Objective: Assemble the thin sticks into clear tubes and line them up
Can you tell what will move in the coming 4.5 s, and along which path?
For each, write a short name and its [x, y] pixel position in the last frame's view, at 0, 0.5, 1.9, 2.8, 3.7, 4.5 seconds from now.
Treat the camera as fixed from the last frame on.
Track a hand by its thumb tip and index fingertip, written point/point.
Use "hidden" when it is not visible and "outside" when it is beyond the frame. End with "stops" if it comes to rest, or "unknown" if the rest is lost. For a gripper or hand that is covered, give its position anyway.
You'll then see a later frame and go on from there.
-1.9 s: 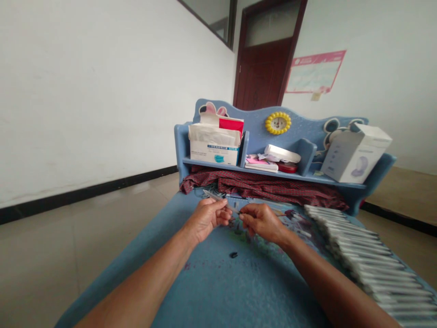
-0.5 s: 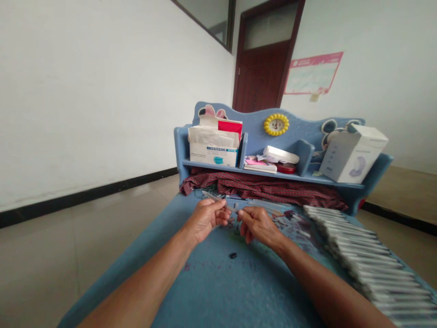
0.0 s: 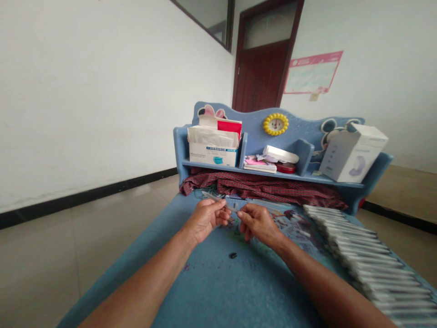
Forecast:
clear pen tube: [220, 201] [220, 202] [225, 201] [243, 224] [234, 215] [237, 207]
left hand: [226, 202]/[228, 207] [227, 202]/[228, 208] [234, 205]/[231, 210] [222, 227]/[221, 224] [222, 205]/[218, 209] [227, 200]/[224, 204]
right hand: [236, 212]/[240, 220] [236, 213]/[239, 219] [239, 213]/[243, 219] [261, 228]/[263, 229] [250, 223]/[253, 230] [253, 219]/[250, 217]

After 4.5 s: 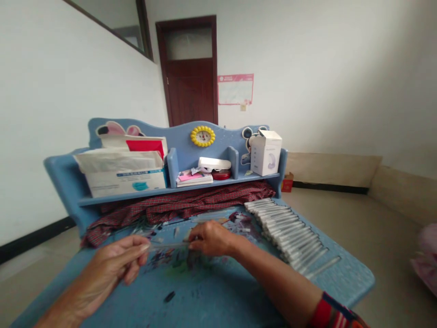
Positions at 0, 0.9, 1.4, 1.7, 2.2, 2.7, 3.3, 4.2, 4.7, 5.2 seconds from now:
clear pen tube: [168, 245] [277, 213] hidden hidden hidden hidden hidden hidden hidden hidden
clear pen tube: hidden hidden hidden hidden hidden hidden [150, 249] [140, 250] [143, 253] [139, 246]
thin dark ink refill stick: hidden hidden hidden hidden hidden hidden [189, 240] [189, 262] [180, 264] [152, 242]
left hand: [150, 243]/[149, 249] [165, 259]/[165, 262] [155, 252]/[150, 260] [152, 255]/[149, 261] [148, 254]/[146, 260] [152, 256]/[149, 263] [151, 245]/[151, 249] [140, 245]/[140, 250] [148, 246]/[145, 252] [136, 242]/[139, 246]
right hand: [190, 250]/[188, 249] [290, 212]/[289, 216] [250, 220]/[251, 223] [213, 237]/[213, 234] [213, 230]/[212, 226] unknown

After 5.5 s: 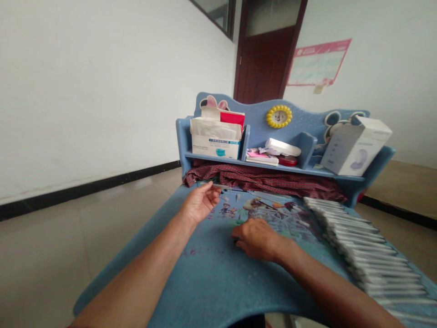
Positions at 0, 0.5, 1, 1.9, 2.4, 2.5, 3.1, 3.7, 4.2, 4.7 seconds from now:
clear pen tube: [212, 186] [214, 187] [216, 188] [225, 195] [226, 196] [226, 196] [226, 195] [227, 194] stops
small black pen cap: [236, 240] [247, 205] [246, 202] [244, 203] stops
left hand: [213, 183]/[215, 187] [219, 186]/[221, 190] [223, 188]/[225, 192] [228, 192]/[230, 196] [228, 192]/[230, 196] [228, 193]/[230, 196] [229, 194]/[229, 195] [229, 194]/[229, 194] stops
right hand: [240, 244]/[240, 245] [247, 208]/[247, 208] [249, 203]/[249, 201] [245, 207]/[247, 205] [246, 208]/[243, 206] [247, 209]/[243, 206] [247, 211]/[245, 215] [246, 206]/[244, 216] [246, 204]/[242, 218] [246, 201]/[242, 217]

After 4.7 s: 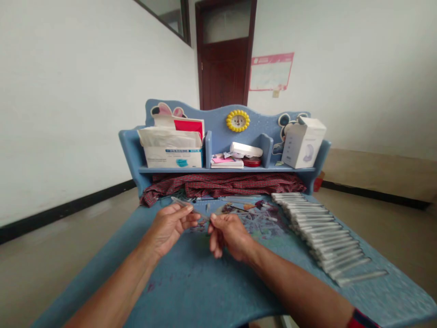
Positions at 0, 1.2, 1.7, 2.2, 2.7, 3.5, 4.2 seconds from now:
clear pen tube: [190, 209] [189, 211] [191, 211] [185, 215] [170, 208] [150, 206] [158, 206]
small black pen cap: [210, 220] [211, 221] [211, 222] [213, 225] [214, 251] stops
left hand: [193, 210]/[192, 208] [193, 209]/[191, 209] [194, 211]/[192, 210] [192, 212]/[189, 213] [169, 206]/[168, 207] [150, 203]/[148, 205] [162, 202]/[162, 206]
right hand: [211, 216]/[209, 233] [209, 222]/[212, 226] [209, 222]/[210, 234] [212, 228]/[211, 231] [212, 249]/[219, 254] [196, 209]/[198, 210] [188, 212]/[192, 214]

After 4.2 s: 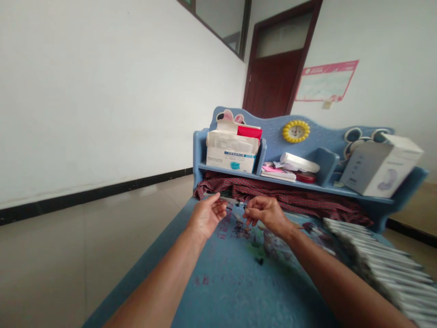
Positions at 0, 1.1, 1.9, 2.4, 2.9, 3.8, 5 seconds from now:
clear pen tube: [218, 198] [227, 214] [223, 205] [239, 209] [245, 213] stops
small black pen tip: [245, 209] [255, 239] [243, 228] [266, 223] stops
left hand: [221, 195]/[221, 198] [234, 210]/[236, 213] [228, 201]/[229, 204] [244, 207]/[245, 210] [246, 209]/[248, 212] [246, 211]/[245, 210] [248, 210]/[246, 208]
right hand: [244, 211]/[246, 213] [259, 241]/[257, 245] [248, 232]/[245, 233] [268, 226]/[269, 224] [267, 227]/[268, 226] [267, 230]/[264, 232] [266, 226]/[268, 240]

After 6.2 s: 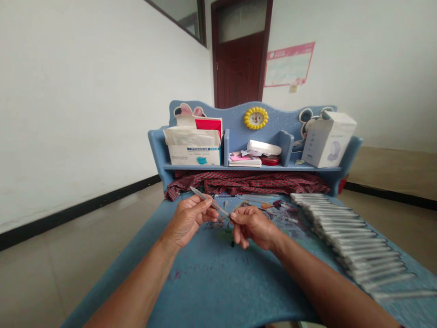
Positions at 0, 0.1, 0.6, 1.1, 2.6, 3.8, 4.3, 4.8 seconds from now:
clear pen tube: [210, 201] [210, 201] [226, 202] [237, 207] [220, 217] [218, 210] [223, 207] [251, 208]
left hand: [214, 204]/[213, 202] [214, 204]/[213, 202] [205, 210]/[205, 201] [209, 218]/[215, 219] [202, 206]/[201, 202] [208, 202]/[207, 200] unknown
right hand: [231, 215]/[235, 225] [230, 217]/[234, 225] [238, 214]/[240, 222] [242, 214]/[245, 220] [234, 225]/[239, 233] [232, 219]/[233, 219] [235, 215]/[237, 216] [269, 209]/[265, 209]

